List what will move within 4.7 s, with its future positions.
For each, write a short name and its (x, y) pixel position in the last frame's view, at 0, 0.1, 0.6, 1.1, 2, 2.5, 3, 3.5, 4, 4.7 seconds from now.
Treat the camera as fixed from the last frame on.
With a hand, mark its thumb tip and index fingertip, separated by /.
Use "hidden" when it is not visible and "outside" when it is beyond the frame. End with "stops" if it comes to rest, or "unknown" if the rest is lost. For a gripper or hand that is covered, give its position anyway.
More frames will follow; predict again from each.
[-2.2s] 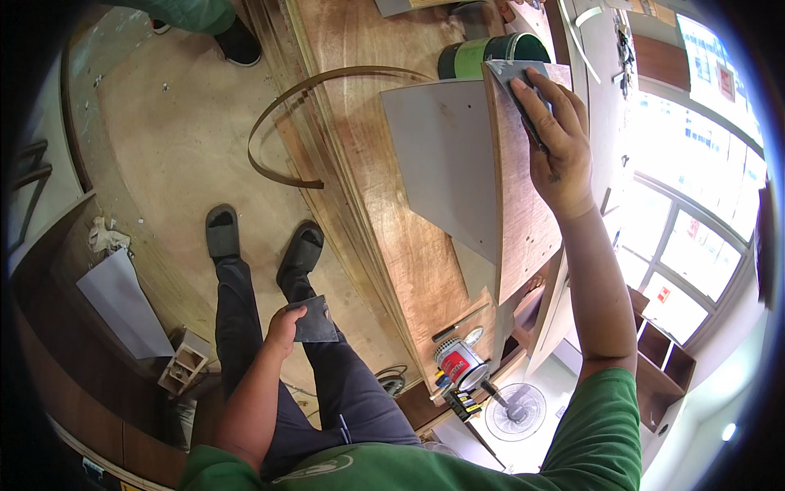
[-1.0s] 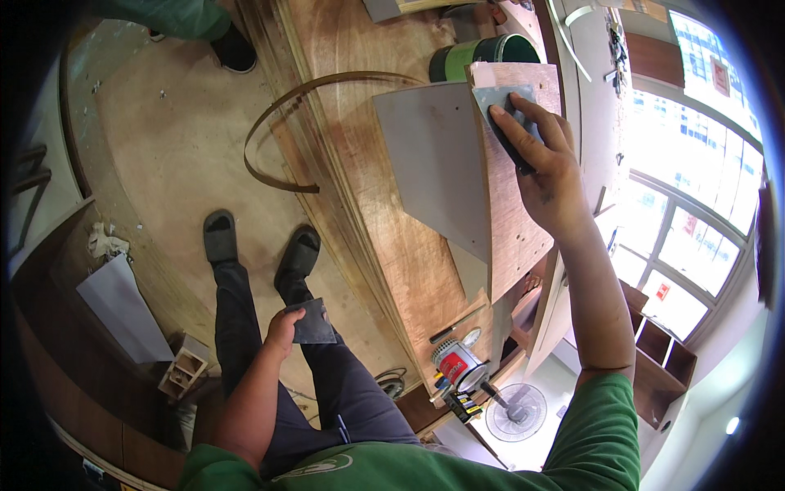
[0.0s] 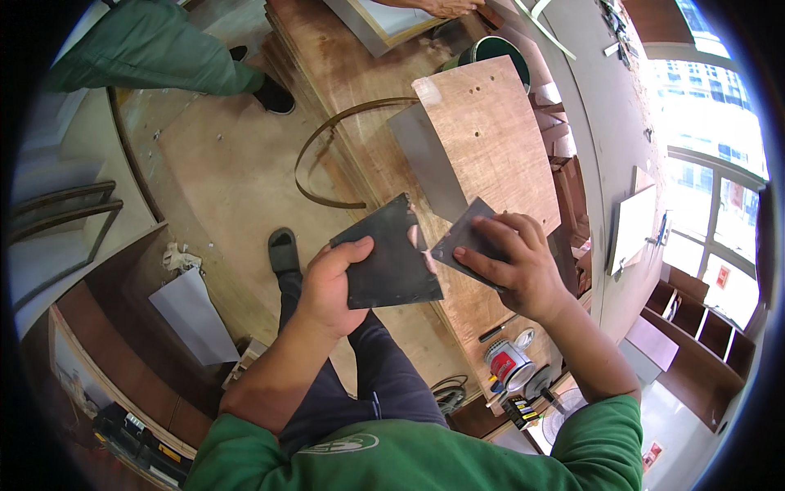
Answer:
dark metal putty scraper blade: (386, 258) (369, 258) (340, 250) (298, 225) (299, 212) (299, 205) (327, 167) (334, 154) (323, 161) (316, 170)
dark metal putty scraper blade: (473, 243) (474, 242) (492, 73) (489, 74) (469, 82) (445, 60) (459, 180) (441, 176) (443, 149) (429, 132)
left hand: (363, 237)/(395, 216) (346, 240)/(381, 211) (327, 237)/(355, 225) (283, 211)/(317, 203) unknown
right hand: (491, 269)/(462, 254) (499, 258)/(474, 243) (492, 46)/(491, 55) (485, 51)/(490, 57) (466, 61)/(473, 62) (438, 25)/(444, 35) (485, 186)/(492, 173) (443, 208)/(443, 161) (439, 175)/(441, 137) (433, 160)/(431, 123)

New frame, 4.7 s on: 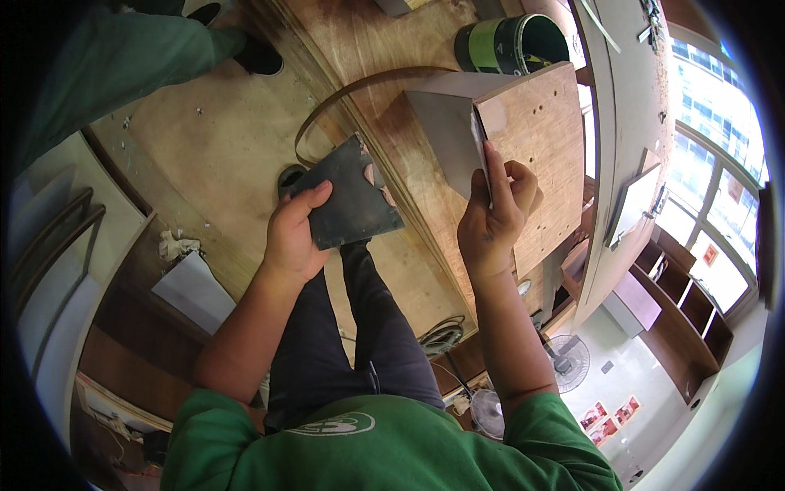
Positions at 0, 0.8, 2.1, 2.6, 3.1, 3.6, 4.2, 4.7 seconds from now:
dark metal putty scraper blade: (348, 196) (347, 170) (425, 93) (386, 113) (329, 218) (529, 459) outside (562, 483)
dark metal putty scraper blade: (481, 153) (488, 203) (513, 229) (521, 230) (521, 262) (609, 433) (627, 477) (602, 393)
left hand: (322, 182)/(350, 160) (327, 169)/(342, 142) (410, 78)/(426, 72) (375, 100)/(394, 88) (314, 213)/(333, 182) (522, 481)/(558, 433) outside/(621, 489) outside/(578, 466)
right hand: (481, 182)/(486, 147) (485, 250)/(498, 213) (508, 254)/(504, 239) (518, 255)/(520, 231) (525, 288)/(518, 260) (593, 425)/(616, 451) (610, 466)/outside (599, 401)/(606, 388)

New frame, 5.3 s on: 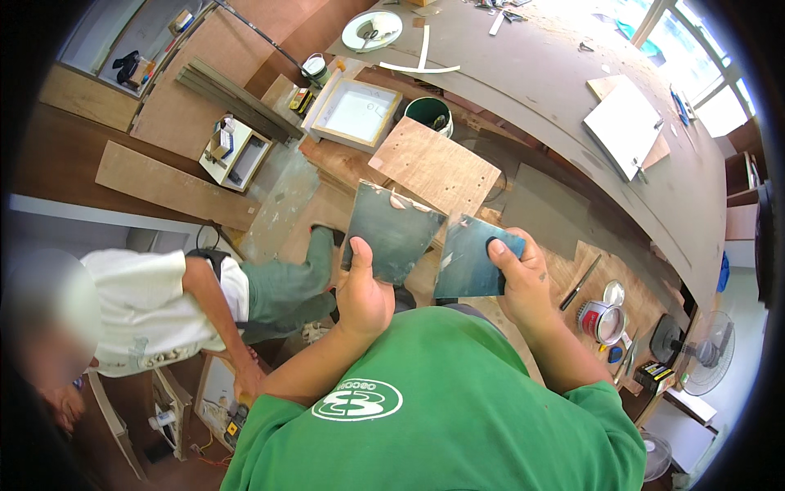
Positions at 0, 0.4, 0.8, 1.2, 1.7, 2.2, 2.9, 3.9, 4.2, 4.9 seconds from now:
dark metal putty scraper blade: (390, 233) (393, 238) (389, 240) (386, 261) (391, 281) (351, 268) (340, 279) (384, 216) (386, 214) (400, 214)
dark metal putty scraper blade: (476, 258) (458, 251) (443, 243) (463, 229) (436, 251) (481, 231) (430, 208) (387, 165) stops
left hand: (354, 239)/(377, 210) (366, 255)/(377, 225) (386, 255)/(403, 232) (361, 248)/(378, 239) (371, 267)/(399, 255) (332, 257)/(358, 238) (324, 274)/(349, 262) (370, 210)/(394, 193) (373, 208)/(398, 192) (386, 206)/(412, 188)
right hand: (497, 241)/(493, 240) (479, 231)/(476, 232) (460, 222)/(457, 222) (490, 215)/(477, 208) (459, 284)/(432, 279) (490, 229)/(482, 220) (432, 208)/(425, 198) (393, 165)/(387, 157) stops

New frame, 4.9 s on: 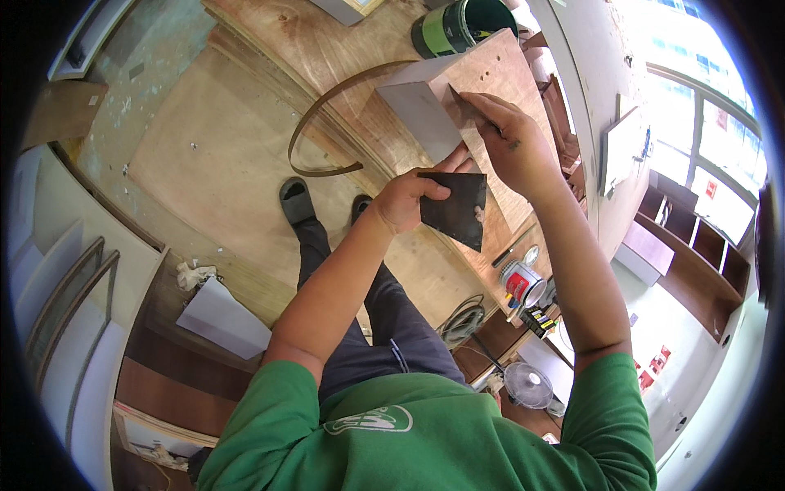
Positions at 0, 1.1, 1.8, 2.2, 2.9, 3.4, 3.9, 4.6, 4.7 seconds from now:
dark metal putty scraper blade: (454, 206) (451, 206) (451, 206) (449, 206) (479, 242) (517, 269) (523, 261) (484, 242) (481, 238)
dark metal putty scraper blade: (467, 113) (480, 101) (456, 108) (458, 121) (536, 240) (563, 239) (545, 277) (513, 261) (509, 260)
left hand: (438, 190)/(469, 153) (436, 187)/(470, 154) (432, 192)/(468, 150) (436, 191)/(470, 153) (472, 226)/(490, 207) (518, 262)/(523, 239) (524, 263)/(522, 247) (489, 238)/(487, 230) (488, 236)/(486, 228)
right hand: (484, 124)/(465, 96) (498, 112)/(481, 92) (482, 125)/(458, 97) (479, 134)/(455, 114) (541, 265)/(534, 268) (575, 256)/(569, 244) (560, 271)/(547, 269) (525, 258)/(512, 253) (519, 256)/(506, 251)

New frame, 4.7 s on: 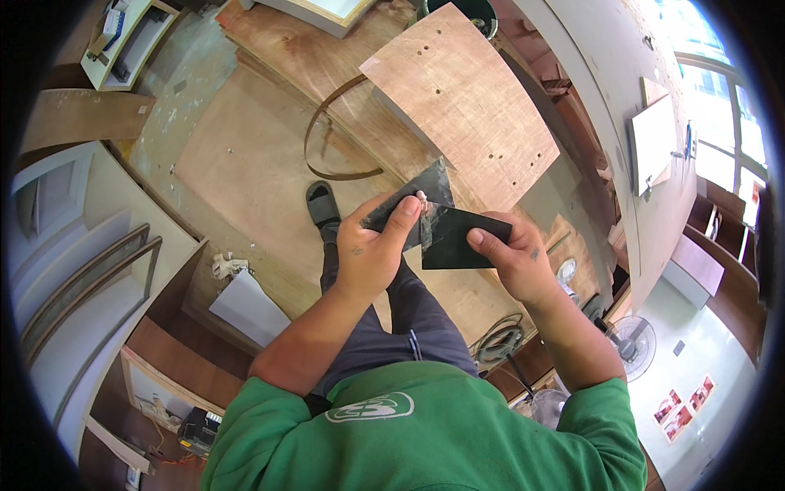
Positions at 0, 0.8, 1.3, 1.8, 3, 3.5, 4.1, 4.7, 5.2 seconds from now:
dark metal putty scraper blade: (408, 204) (423, 230) (459, 277) (386, 252) (345, 77) (340, 97) (365, 101) (365, 101) (372, 102)
dark metal putty scraper blade: (462, 238) (476, 258) (501, 276) (489, 291) (294, 153) (300, 155) (351, 193) (394, 212) (397, 214)
left hand: (411, 200)/(420, 196) (432, 236)/(430, 220) (478, 286)/(485, 253) (359, 248)/(360, 221) (331, 95)/(350, 68) (330, 103)/(345, 96) (364, 110)/(369, 91) (371, 108)/(367, 87) (379, 113)/(375, 92)
right hand: (472, 232)/(462, 229) (484, 263)/(476, 251) (512, 279)/(495, 260) (516, 286)/(488, 272) (315, 141)/(294, 151) (326, 141)/(303, 148) (378, 174)/(355, 181) (423, 197)/(400, 202) (428, 200)/(403, 205)

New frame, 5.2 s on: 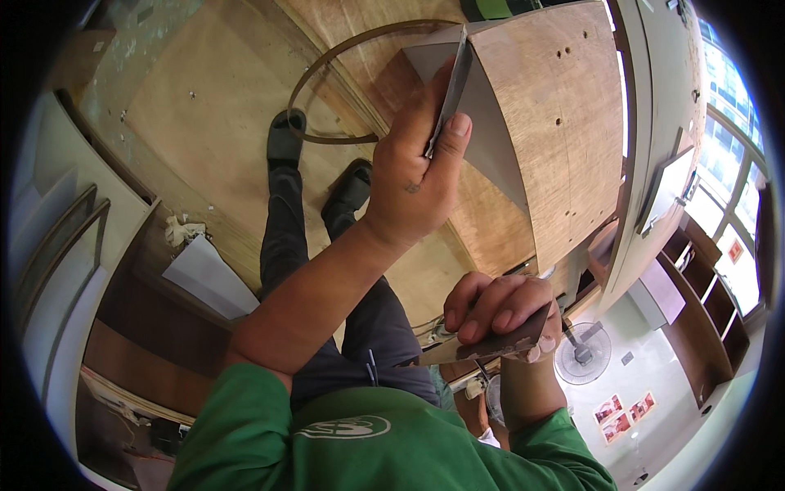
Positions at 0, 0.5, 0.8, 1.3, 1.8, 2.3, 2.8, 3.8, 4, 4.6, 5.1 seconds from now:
dark metal putty scraper blade: (449, 92) (456, 96) (459, 100) (466, 102) (442, 136) (406, 119) (452, 103) (446, 103) (457, 107) (451, 98) (457, 105)
dark metal putty scraper blade: (491, 342) (495, 344) (500, 342) (507, 338) (533, 331) (514, 324) (512, 318) (523, 317) stops
left hand: (462, 119)/(455, 75) (476, 130)/(460, 76) (479, 132)/(463, 82) (481, 130)/(463, 75) (439, 172)/(438, 122) (407, 158)/(399, 105) (452, 132)/(450, 80) (454, 131)/(443, 70) (460, 136)/(454, 80) (458, 133)/(450, 77) (469, 136)/(457, 80)
right hand: (542, 338)/(502, 332) (543, 341)/(506, 336) (548, 336)/(511, 332) (554, 330)/(520, 324) (564, 331)/(538, 321) (536, 332)/(518, 316) (537, 324)/(518, 308) (540, 321)/(524, 313) (540, 320)/(524, 313) (546, 321)/(523, 313) (551, 320)/(524, 309)

